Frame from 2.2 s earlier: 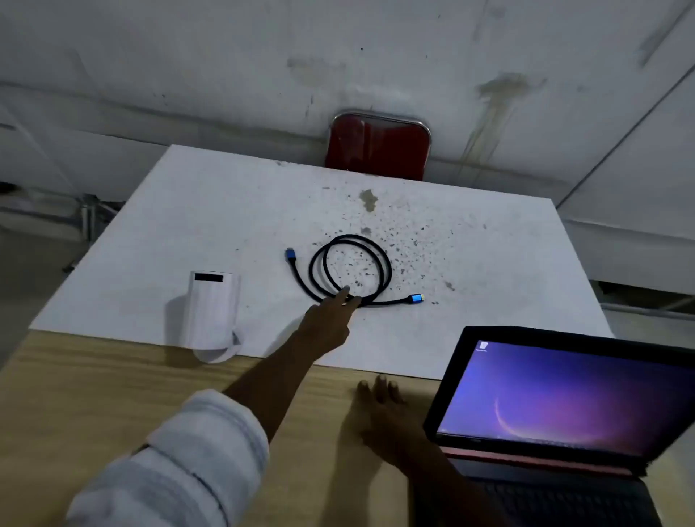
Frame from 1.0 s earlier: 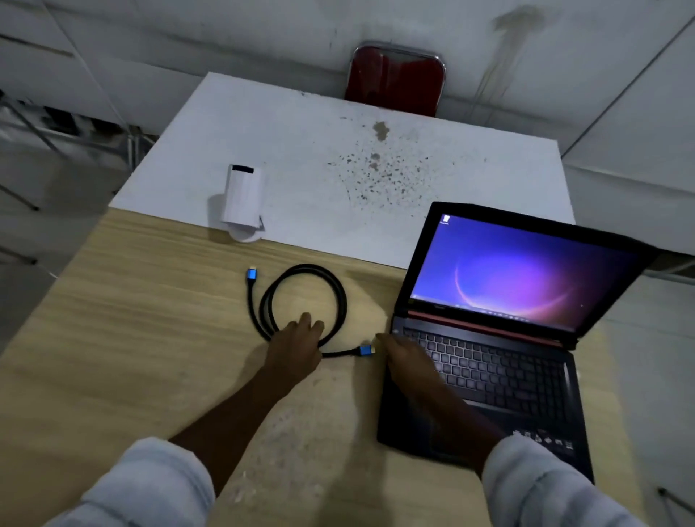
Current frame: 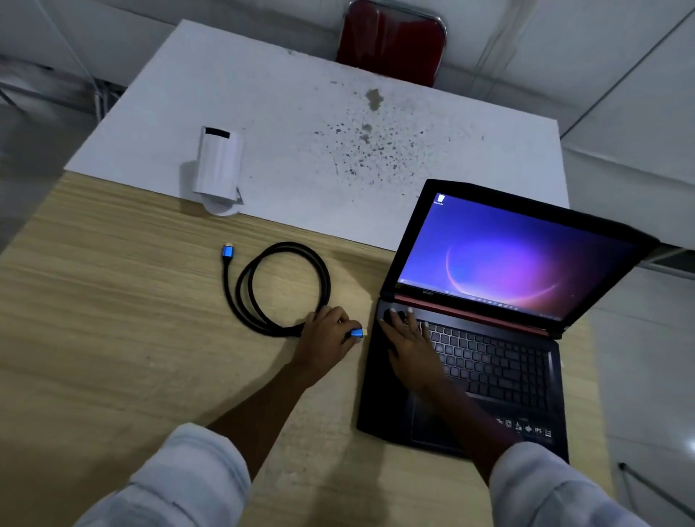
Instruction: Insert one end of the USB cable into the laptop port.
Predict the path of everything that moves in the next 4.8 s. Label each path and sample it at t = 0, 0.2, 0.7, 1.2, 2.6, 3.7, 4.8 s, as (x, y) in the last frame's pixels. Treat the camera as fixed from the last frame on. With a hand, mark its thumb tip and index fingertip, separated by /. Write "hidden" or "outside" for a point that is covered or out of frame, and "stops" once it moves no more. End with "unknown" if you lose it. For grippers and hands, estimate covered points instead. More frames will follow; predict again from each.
left hand: (358, 335)/(357, 324) (357, 335)/(356, 325) (360, 334)/(363, 324) (361, 338)/(363, 325) (352, 343)/(356, 332) (351, 347)/(354, 336) (344, 343)/(350, 334)
right hand: (393, 347)/(384, 315) (393, 350)/(383, 315) (397, 347)/(383, 315) (394, 349)/(383, 315) (394, 351)/(382, 317) (380, 357)/(380, 318) (378, 355)/(363, 333)

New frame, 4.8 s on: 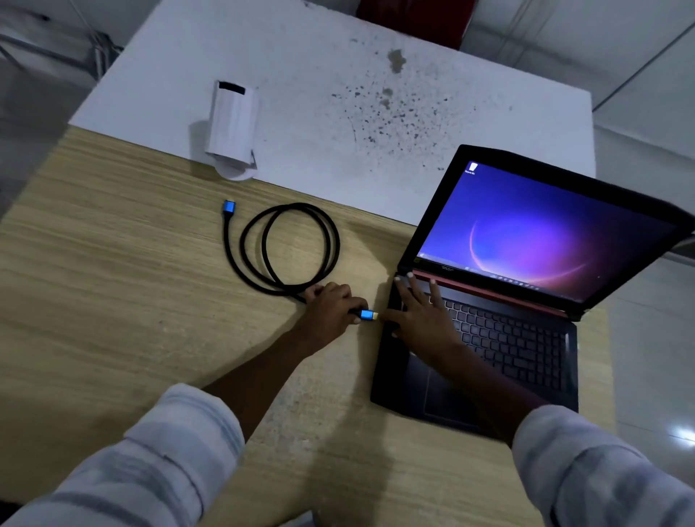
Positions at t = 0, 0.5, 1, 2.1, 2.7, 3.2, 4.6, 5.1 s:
right hand: (394, 330)/(379, 307) (396, 330)/(397, 287) (395, 330)/(400, 284) (393, 332)/(397, 285) (397, 330)/(399, 290) (394, 330)/(396, 289) (397, 329)/(387, 308) (403, 318)/(399, 290)

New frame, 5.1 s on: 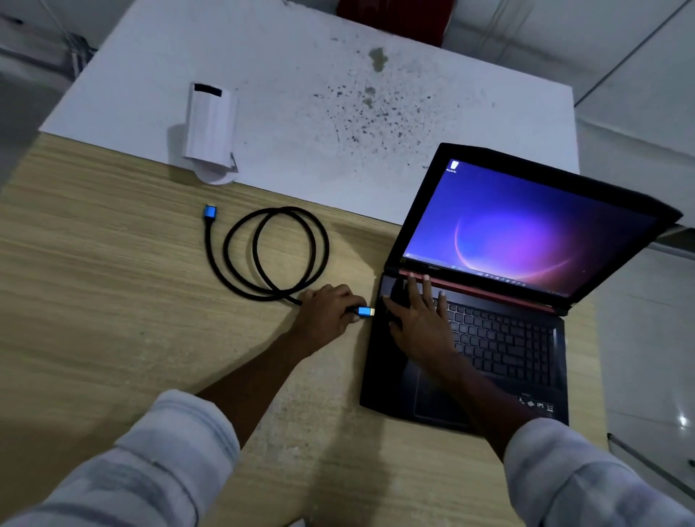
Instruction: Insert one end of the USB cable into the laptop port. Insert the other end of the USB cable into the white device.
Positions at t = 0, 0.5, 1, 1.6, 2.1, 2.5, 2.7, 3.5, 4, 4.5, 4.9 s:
left hand: (356, 317)/(363, 303) (359, 311)/(366, 298) (357, 311)/(368, 300) (361, 313)/(370, 301) (361, 316)/(371, 304) (360, 313)/(369, 303) (361, 313)/(370, 301) (309, 271)/(317, 264) (219, 238)/(208, 228) (212, 233)/(217, 225) (235, 139)/(199, 80)
right hand: (391, 319)/(386, 291) (394, 315)/(385, 292) (398, 314)/(384, 291) (397, 315)/(384, 289) (398, 317)/(384, 289) (396, 317)/(383, 289) (397, 315)/(383, 289) (359, 303)/(354, 281) (244, 248)/(235, 232) (219, 212)/(230, 217) (220, 196)/(225, 197)

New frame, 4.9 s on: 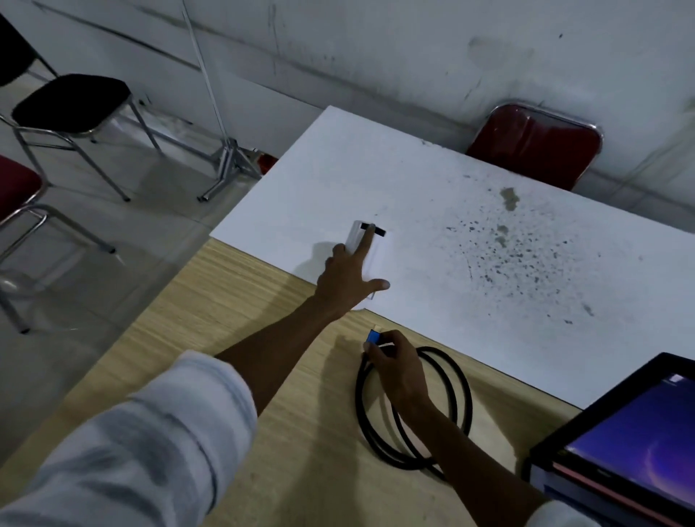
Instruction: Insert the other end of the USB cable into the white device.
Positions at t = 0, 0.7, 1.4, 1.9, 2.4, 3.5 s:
coiled black cable with blue connectors: (415, 407) (431, 417) (433, 428) (433, 430) (429, 429) (428, 402)
small white device with black strip and round base: (362, 261) (350, 322) (351, 336) (355, 337) (369, 327) (415, 290)
left hand: (390, 283)/(369, 226) (381, 311)/(339, 286) (384, 335)/(328, 289) (390, 341)/(342, 288) (401, 352)/(359, 278) (439, 321)/(413, 251)
right hand: (367, 340)/(370, 341) (368, 353)/(364, 343) (362, 374)/(357, 364) (366, 379)/(358, 382) (362, 382)/(356, 389) (460, 399)/(458, 376)

